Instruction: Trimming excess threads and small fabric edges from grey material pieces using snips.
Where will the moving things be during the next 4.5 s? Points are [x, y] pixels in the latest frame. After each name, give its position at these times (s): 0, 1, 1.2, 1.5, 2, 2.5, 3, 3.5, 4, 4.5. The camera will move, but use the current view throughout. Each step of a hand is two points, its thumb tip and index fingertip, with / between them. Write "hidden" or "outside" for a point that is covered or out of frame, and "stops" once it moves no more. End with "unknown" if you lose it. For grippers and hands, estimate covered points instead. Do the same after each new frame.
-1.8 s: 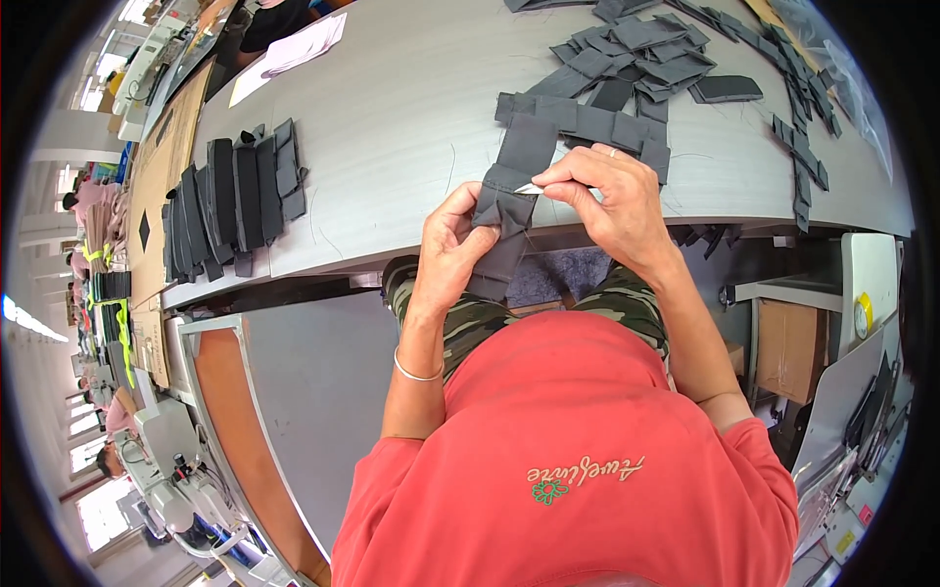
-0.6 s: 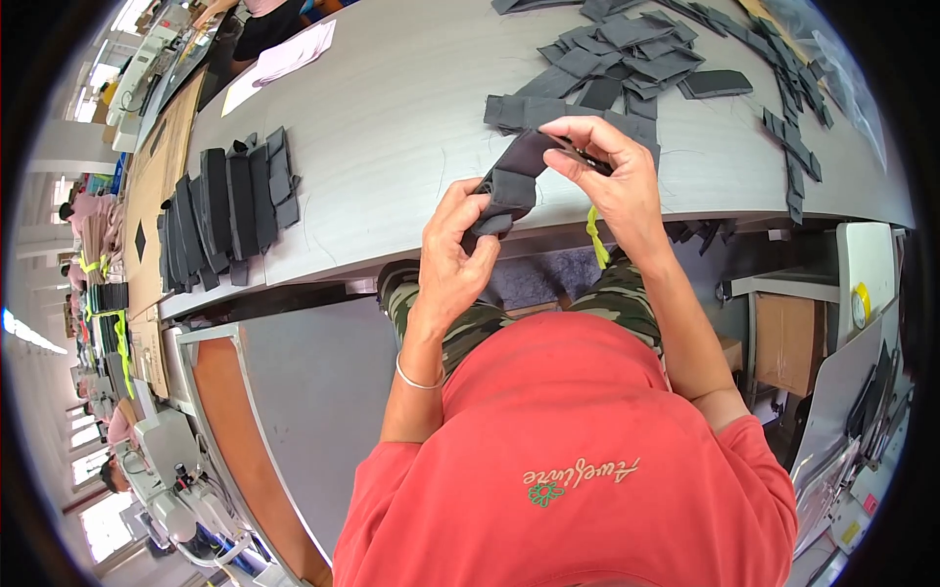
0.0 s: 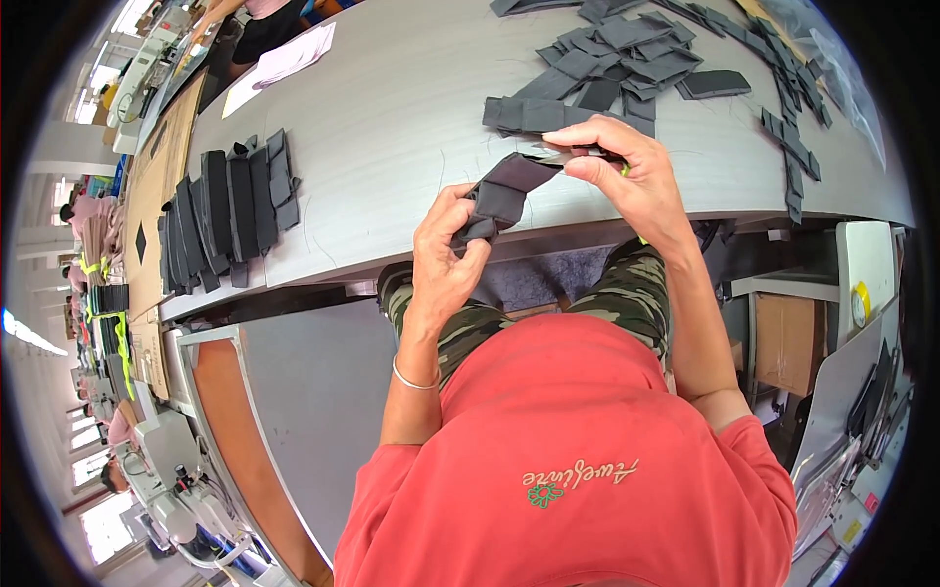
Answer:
grey padded fabric strap: [510, 179] [459, 168] [466, 169] [473, 174] [479, 178] [483, 178] [486, 177] [485, 178] [488, 178] [458, 184]
black thread snips with yellow cord: [579, 153] [532, 200] [520, 206] [501, 205] [501, 205] [525, 200] [517, 211] [510, 207] [491, 205] [519, 197]
left hand: [474, 241]/[487, 217] [460, 225]/[452, 213] [459, 222]/[452, 217] [468, 223]/[461, 220] [473, 226]/[470, 224] [479, 224]/[477, 224] [485, 221]/[480, 222] [486, 226]/[481, 227] [486, 231]/[482, 235] [480, 216]/[459, 184]
right hand: [569, 164]/[554, 143] [514, 215]/[512, 195] [506, 214]/[502, 200] [503, 209]/[507, 203] [513, 208]/[512, 202] [521, 204]/[524, 197] [519, 215]/[516, 204] [514, 210]/[515, 204] [493, 207]/[501, 202] [510, 215]/[499, 178]

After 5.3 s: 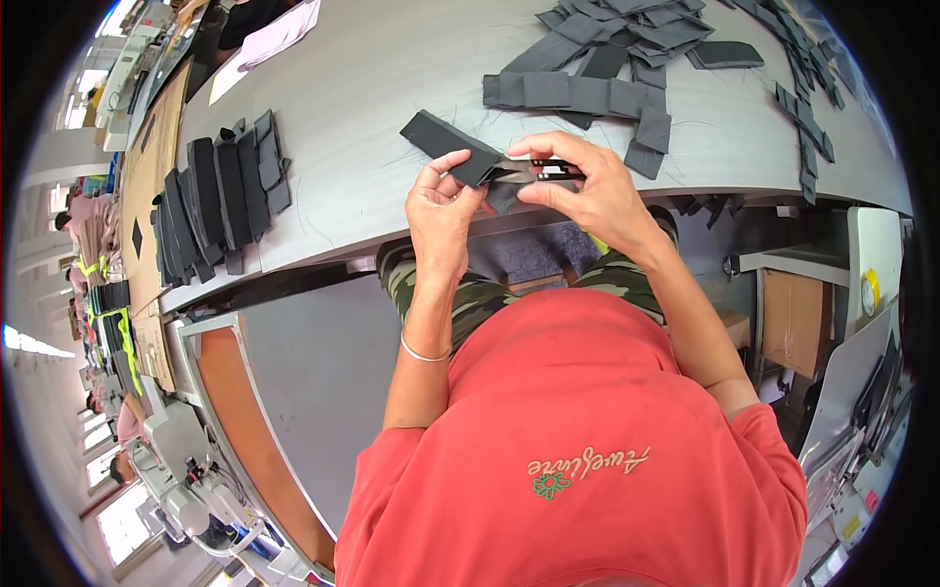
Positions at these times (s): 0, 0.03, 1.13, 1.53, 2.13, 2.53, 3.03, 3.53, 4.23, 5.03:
grey padded fabric strap: [461, 156] [461, 156] [467, 163] [466, 165] [509, 266] [490, 263] [493, 267] [500, 271] [499, 271] [510, 256]
black thread snips with yellow cord: [540, 169] [540, 172] [563, 175] [572, 171] [582, 134] [552, 153] [546, 154] [525, 160] [541, 155] [542, 183]
left hand: [483, 177]/[466, 151] [482, 177]/[466, 150] [468, 182]/[456, 151] [464, 181]/[454, 154] [481, 166]/[508, 159] [467, 167]/[492, 165] [472, 170]/[499, 169] [495, 181]/[511, 177] [493, 181]/[512, 177] [488, 154]/[504, 135]
right hand: [524, 180]/[517, 161] [529, 183]/[522, 163] [551, 184]/[541, 172] [557, 185]/[550, 170] [538, 143]/[532, 135] [547, 164]/[541, 141] [546, 161]/[541, 147] [534, 160]/[522, 149] [543, 162]/[530, 148] [525, 185]/[518, 158]

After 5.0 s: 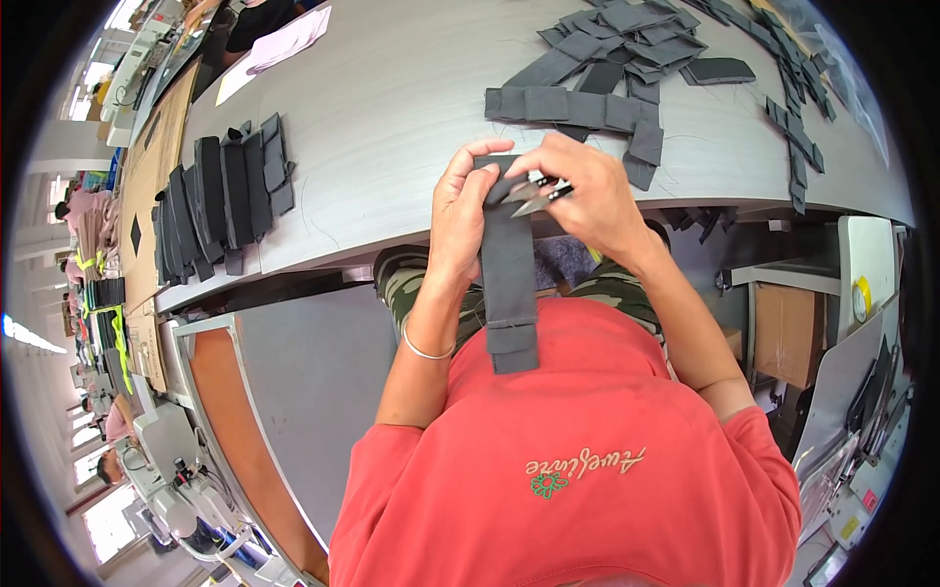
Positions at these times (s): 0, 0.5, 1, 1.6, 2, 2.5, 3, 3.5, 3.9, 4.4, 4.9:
grey padded fabric strap: [508, 261] [492, 253] [489, 258] [492, 259] [500, 257] [501, 255] [510, 222] [515, 167] [500, 178] [496, 153] [506, 176]
black thread snips with yellow cord: [540, 192] [528, 186] [532, 196] [519, 211] [542, 183] [552, 194] [551, 178] [585, 155] [566, 188] [546, 198] [579, 155]
left hand: [490, 164]/[505, 146] [443, 165]/[473, 172] [441, 169]/[464, 172] [435, 171]/[464, 180] [435, 172]/[467, 177] [430, 169]/[460, 180] [426, 156]/[443, 147] [498, 222]/[501, 201] [486, 194]/[485, 160] [506, 216]/[461, 144] [487, 215]/[476, 169]
right hand: [524, 193]/[518, 168] [518, 199]/[516, 175] [523, 203]/[520, 184] [526, 216]/[502, 203] [538, 195]/[518, 174] [531, 210]/[507, 192] [530, 191]/[521, 160] [547, 159]/[560, 158] [555, 183]/[532, 165] [518, 201]/[506, 174] [537, 154]/[533, 164]

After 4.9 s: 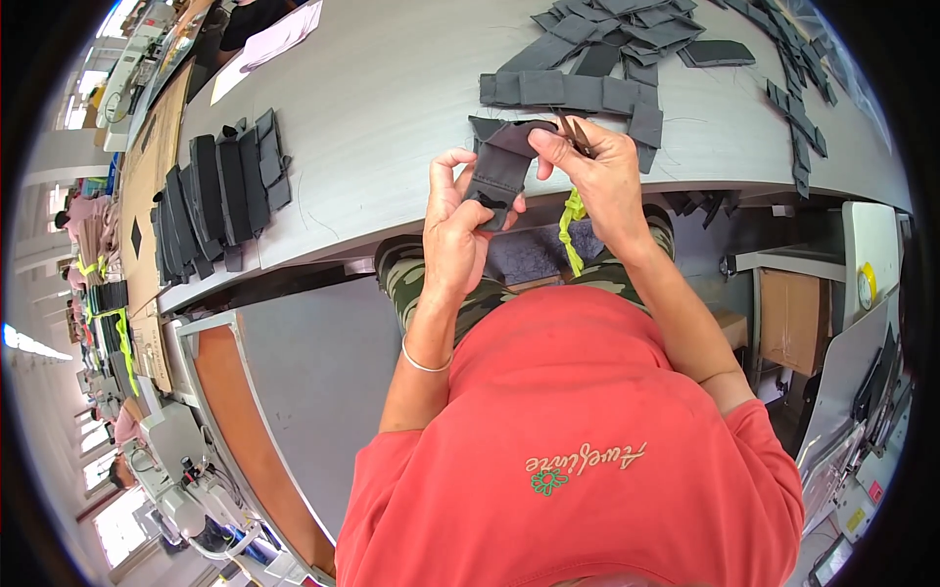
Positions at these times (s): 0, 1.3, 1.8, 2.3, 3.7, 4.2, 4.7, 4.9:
grey padded fabric strap: [501, 161] [447, 142] [442, 148] [459, 149] [465, 152] [430, 171] [433, 179] [434, 180]
black thread snips with yellow cord: [576, 138] [540, 222] [539, 194] [519, 171] [519, 170] [544, 173] [535, 178] [530, 180]
left hand: [483, 202]/[471, 155] [444, 165]/[439, 154] [435, 164]/[437, 153] [448, 168]/[448, 150] [459, 173]/[456, 153] [477, 191]/[446, 180] [481, 190]/[453, 191] [484, 189]/[453, 191]
right hand: [532, 138]/[528, 149] [519, 211]/[500, 199] [526, 203]/[511, 181] [527, 175]/[514, 158] [526, 173]/[520, 159] [541, 175]/[530, 164] [535, 178]/[526, 173] [530, 178]/[521, 176]

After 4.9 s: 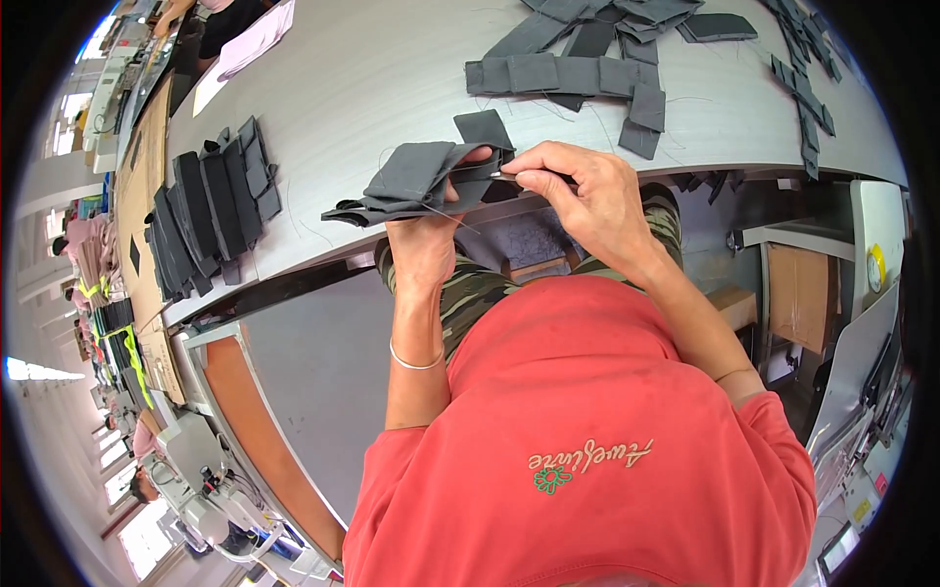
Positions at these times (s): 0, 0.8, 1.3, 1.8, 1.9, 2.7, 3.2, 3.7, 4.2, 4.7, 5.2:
grey padded fabric strap: [423, 182] [468, 153] [505, 176] [508, 178] [504, 186] [502, 196] [507, 201] [515, 206] [518, 209] [492, 195] [536, 176]
black thread snips with yellow cord: [526, 175] [554, 137] [570, 131] [563, 150] [564, 144] [535, 154] [541, 138] [543, 129] [550, 129] [556, 168] [593, 125]
left hand: [477, 187]/[445, 191] [487, 199]/[465, 136] [510, 195]/[499, 198] [512, 169]/[476, 126] [509, 171]/[484, 126] [483, 159]/[494, 154] [505, 176]/[487, 139] [516, 196]/[504, 152] [522, 194]/[509, 153] [518, 201]/[521, 165] [517, 203]/[525, 160]
right hand: [526, 173]/[517, 171] [519, 149]/[514, 148] [547, 135]/[545, 140] [533, 153]/[536, 160] [538, 150]/[541, 154] [541, 160]/[540, 146] [544, 141]/[539, 128] [553, 126]/[545, 117] [563, 129]/[553, 117] [572, 157]/[558, 150] [561, 134]/[572, 146]

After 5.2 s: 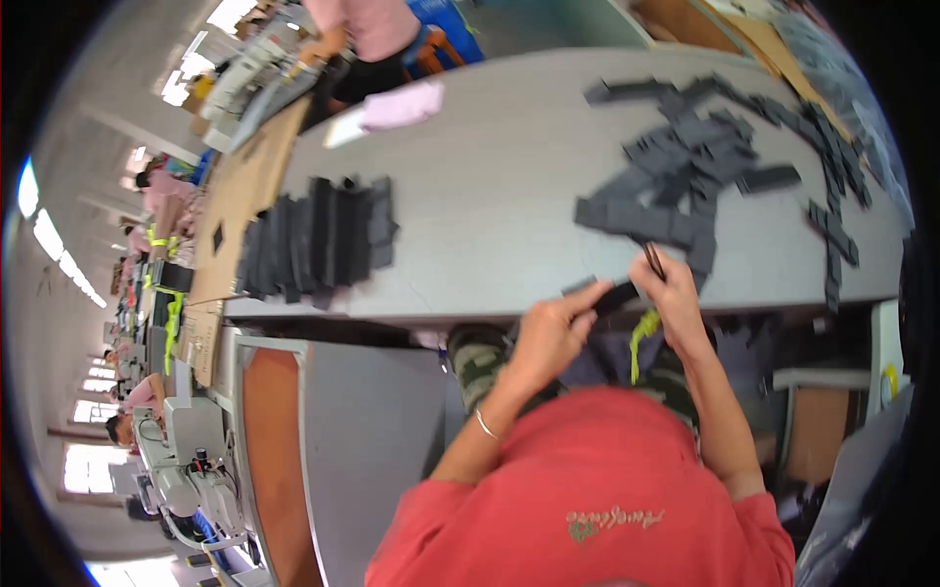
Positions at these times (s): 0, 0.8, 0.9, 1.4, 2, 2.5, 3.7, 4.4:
grey padded fabric strap: [605, 299] [562, 312] [562, 313] [570, 313] [584, 317] [583, 314] stops
black thread snips with yellow cord: [655, 264] [619, 305] [614, 312] [617, 299] [618, 292] [621, 300] [602, 305] [590, 308]
left hand: [586, 319]/[599, 285] [554, 298]/[567, 300] [553, 298]/[567, 300] [565, 300]/[573, 300] [588, 323]/[569, 293] [583, 326]/[582, 278] [582, 326]/[568, 264] [582, 327]/[567, 268]
right hand: [631, 269]/[637, 279] [611, 312]/[600, 300] [606, 320]/[596, 308] [606, 305]/[600, 292] [603, 297]/[601, 286] [603, 295]/[604, 278] [598, 305]/[603, 305] [593, 309]/[601, 302]

